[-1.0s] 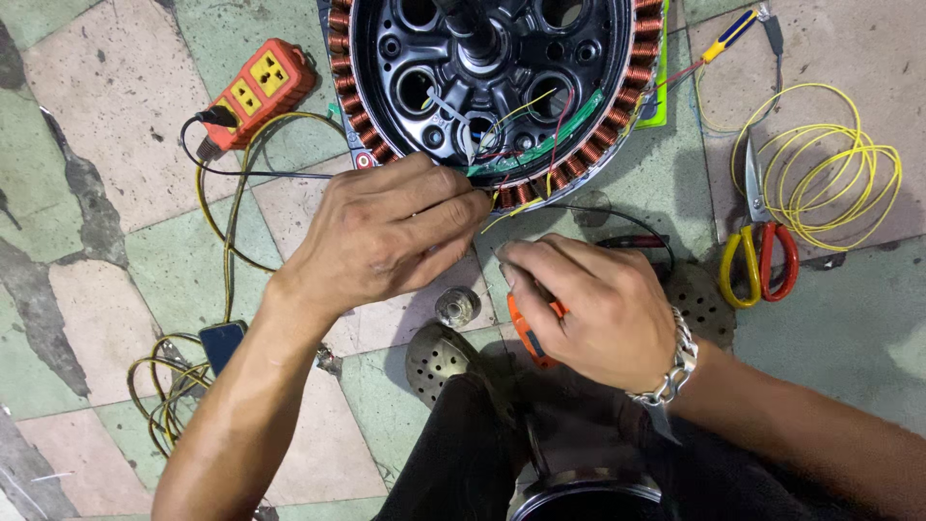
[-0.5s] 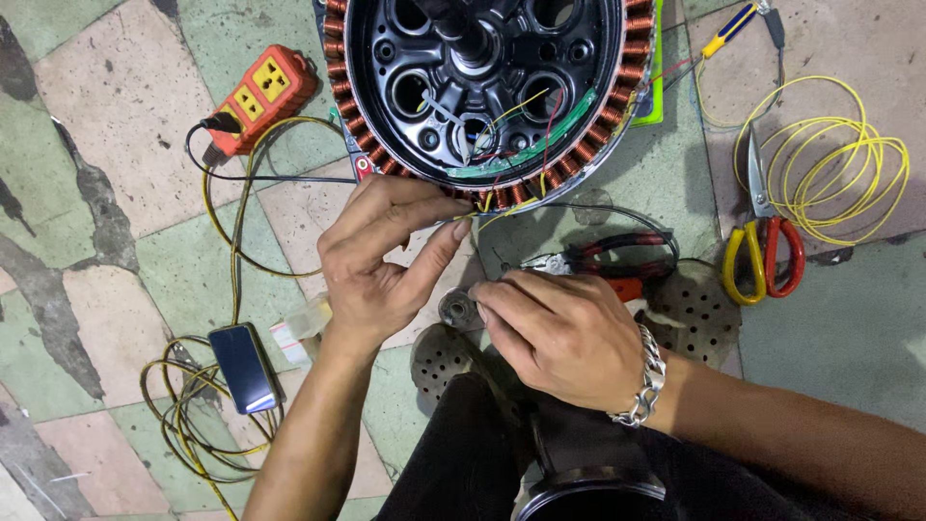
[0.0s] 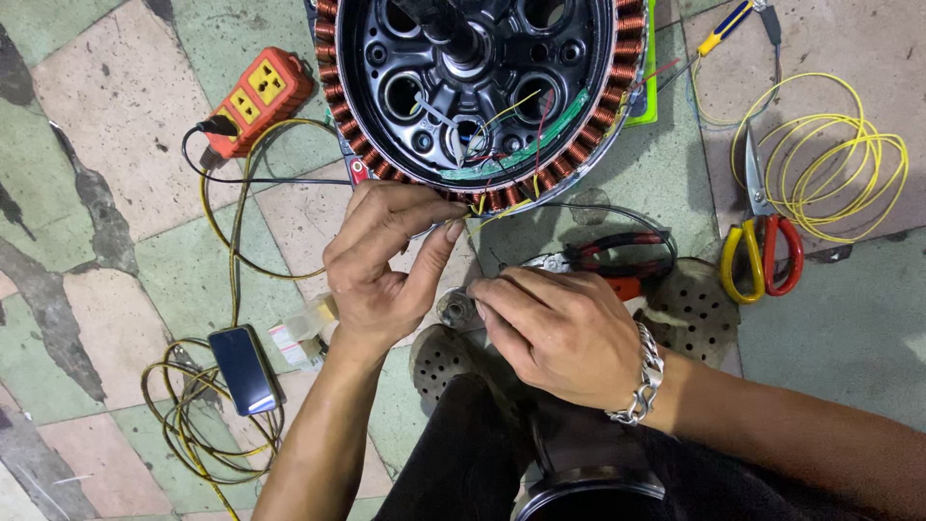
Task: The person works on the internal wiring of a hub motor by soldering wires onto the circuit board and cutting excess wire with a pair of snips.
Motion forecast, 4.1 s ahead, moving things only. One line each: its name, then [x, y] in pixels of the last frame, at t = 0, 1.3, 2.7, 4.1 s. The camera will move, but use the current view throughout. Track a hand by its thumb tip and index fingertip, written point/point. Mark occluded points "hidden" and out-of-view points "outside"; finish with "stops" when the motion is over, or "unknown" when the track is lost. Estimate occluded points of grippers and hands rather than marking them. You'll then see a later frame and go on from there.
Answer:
right hand: [483, 311]/[480, 293] [481, 310]/[481, 292] [480, 313]/[478, 294] [438, 279]/[430, 236]

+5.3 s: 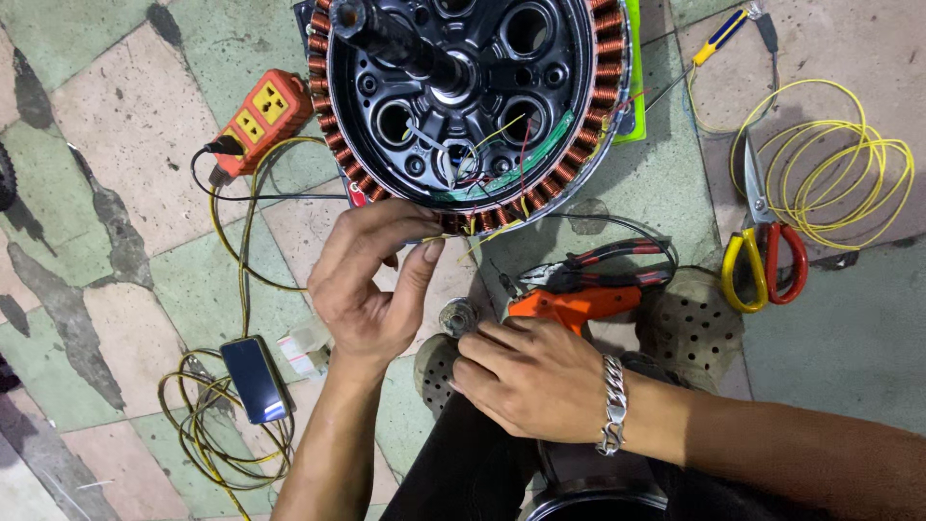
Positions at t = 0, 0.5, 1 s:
short yellow wire sleeve: [431, 240] [433, 252] [483, 239]
left hand: [440, 238]/[430, 225] [439, 260]/[433, 259] [486, 252]/[480, 246]
right hand: [467, 393]/[474, 377] [489, 334]/[500, 324] [566, 305]/[569, 293]

